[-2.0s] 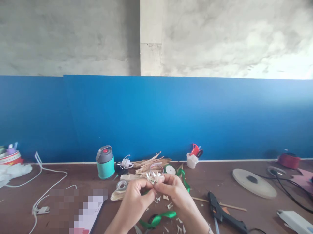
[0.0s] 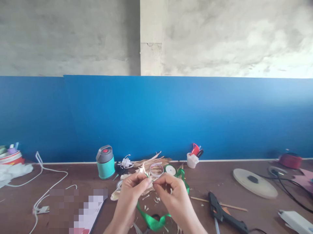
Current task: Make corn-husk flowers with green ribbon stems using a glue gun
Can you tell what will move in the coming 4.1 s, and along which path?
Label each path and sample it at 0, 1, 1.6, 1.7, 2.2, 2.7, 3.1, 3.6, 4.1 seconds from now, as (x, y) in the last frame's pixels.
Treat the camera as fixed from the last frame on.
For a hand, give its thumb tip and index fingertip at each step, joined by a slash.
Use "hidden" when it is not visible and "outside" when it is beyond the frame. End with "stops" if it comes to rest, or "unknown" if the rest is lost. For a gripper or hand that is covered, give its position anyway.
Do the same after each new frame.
corn-husk flower on a thin stem: (144, 174) (145, 173) (147, 174) (146, 174) (145, 173) (149, 174) (155, 178) (159, 189) (165, 199)
green satin ribbon: (155, 224) (156, 210) (157, 213) (158, 213) (151, 217) (157, 215) (159, 217) (163, 224) (167, 222)
left hand: (152, 177)/(149, 184) (152, 178)/(150, 182) (154, 179)/(153, 186) (155, 180)/(154, 186) (152, 180)/(149, 181) (156, 180)/(155, 188) (160, 187)/(157, 195) (164, 204)/(159, 205) (169, 206)/(162, 214)
right hand: (154, 183)/(155, 190) (148, 183)/(151, 176) (154, 177)/(154, 188) (155, 179)/(155, 188) (156, 184)/(152, 188) (155, 179)/(152, 179) (157, 184)/(160, 189) (159, 198)/(162, 201) (165, 203)/(169, 203)

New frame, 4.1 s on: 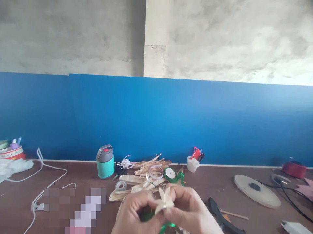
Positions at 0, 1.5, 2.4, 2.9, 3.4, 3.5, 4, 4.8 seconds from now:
corn-husk flower on a thin stem: (165, 202) (158, 188) (150, 178) (147, 174) (147, 174) (147, 173) (146, 179) (139, 186)
green satin ribbon: (166, 226) (157, 225) (161, 220) (159, 226) (156, 222) (157, 220) (159, 230) (159, 212)
left hand: (169, 210)/(161, 218) (159, 200)/(152, 205) (155, 185)/(152, 192) (154, 182)/(153, 188) (156, 181)/(157, 186) (155, 182)/(158, 184) (148, 184)/(154, 186) (150, 182)/(149, 188)
right hand: (164, 206)/(168, 206) (154, 195)/(161, 198) (157, 186)/(156, 182) (161, 185)/(154, 186) (164, 183)/(155, 183) (164, 181)/(157, 182) (162, 185)/(153, 188) (152, 187)/(146, 180)

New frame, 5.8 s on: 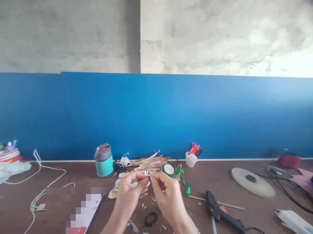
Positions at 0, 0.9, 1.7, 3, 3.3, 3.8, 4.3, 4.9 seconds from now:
corn-husk flower on a thin stem: (137, 183) (140, 184) (141, 186) (137, 198) (130, 203) (126, 202) (129, 204) (135, 209)
green satin ribbon: (186, 189) (186, 188) (161, 207) (162, 203) (161, 206) (160, 204) (161, 203) (159, 207)
black-handled scissors: (147, 224) (147, 224) (147, 224) (147, 224) outside outside (150, 233) (145, 233)
left hand: (149, 177)/(148, 182) (153, 185)/(147, 186) (151, 187)/(152, 186) (140, 187)/(140, 192) (133, 192)/(133, 197) (127, 194)/(124, 195) (129, 195)/(126, 200) (134, 201)/(131, 202)
right hand: (153, 177)/(149, 184) (151, 182)/(149, 189) (152, 182)/(154, 189) outside outside/(144, 231) outside/(152, 229) (147, 225)/(149, 221) outside/(143, 220)

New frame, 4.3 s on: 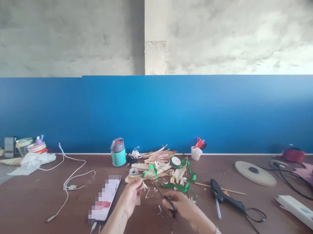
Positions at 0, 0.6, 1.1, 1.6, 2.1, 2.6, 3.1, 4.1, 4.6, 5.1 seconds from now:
corn-husk flower on a thin stem: (144, 186) (149, 190) (144, 186) (151, 195) (153, 195) (158, 191) (162, 187) (161, 187) (163, 183) (166, 187)
green satin ribbon: (171, 185) (169, 189) (166, 191) (162, 183) (160, 176) (162, 176) (165, 174) (178, 187) (177, 192) (172, 195)
black-handled scissors: (166, 200) (161, 202) (173, 209) stops
black hot glue gun: (220, 193) (220, 193) (220, 193) (220, 193) (220, 193) (220, 193) (220, 193) (220, 193) (216, 180) (187, 183)
left hand: (144, 179)/(141, 183) (148, 184)/(145, 185) (145, 179)/(144, 182) (155, 185)/(153, 190) (156, 185)/(155, 191) (162, 184)/(161, 186) (166, 182)/(164, 183) (163, 181)/(163, 183) (165, 177)/(165, 181) (170, 180)/(169, 183)
right hand: (160, 202)/(160, 201) (158, 210)/(156, 199) (173, 215)/(171, 207) (170, 195)/(165, 195) (157, 185)/(153, 188) (161, 180)/(160, 185) (165, 177)/(164, 181) (204, 187)/(195, 179) (215, 188)/(211, 181) (180, 189)/(180, 192)

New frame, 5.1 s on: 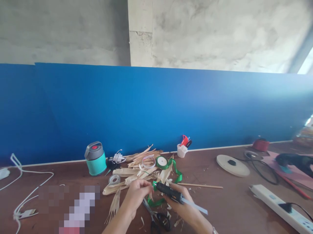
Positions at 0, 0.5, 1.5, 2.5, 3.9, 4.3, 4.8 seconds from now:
corn-husk flower on a thin stem: (150, 194) (151, 195) (154, 199) (152, 198) (154, 198) (153, 197) (153, 200)
green satin ribbon: (156, 202) (157, 202) (158, 208) (158, 206) (160, 205) (163, 203) (161, 202)
black hot glue gun: (170, 193) (170, 192) (170, 198) (174, 204) hidden (197, 188) (200, 193)
left hand: (154, 186)/(153, 189) (154, 187)/(153, 189) (156, 194)/(156, 195) (154, 193)/(153, 194) (156, 189)/(156, 191) (157, 190)/(155, 191) (156, 193)/(154, 191)
right hand: (165, 194)/(164, 197) (165, 194)/(168, 199) (175, 202)/(168, 199) (175, 201)/(176, 200) unknown

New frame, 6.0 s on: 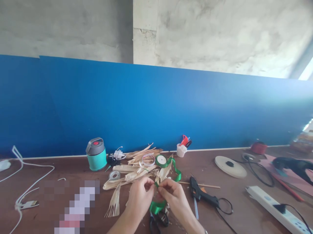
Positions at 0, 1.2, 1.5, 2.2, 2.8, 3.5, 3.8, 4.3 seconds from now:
green satin ribbon: (157, 205) (157, 209) (156, 209) (152, 214) (152, 216) (153, 215) (157, 216) (164, 218)

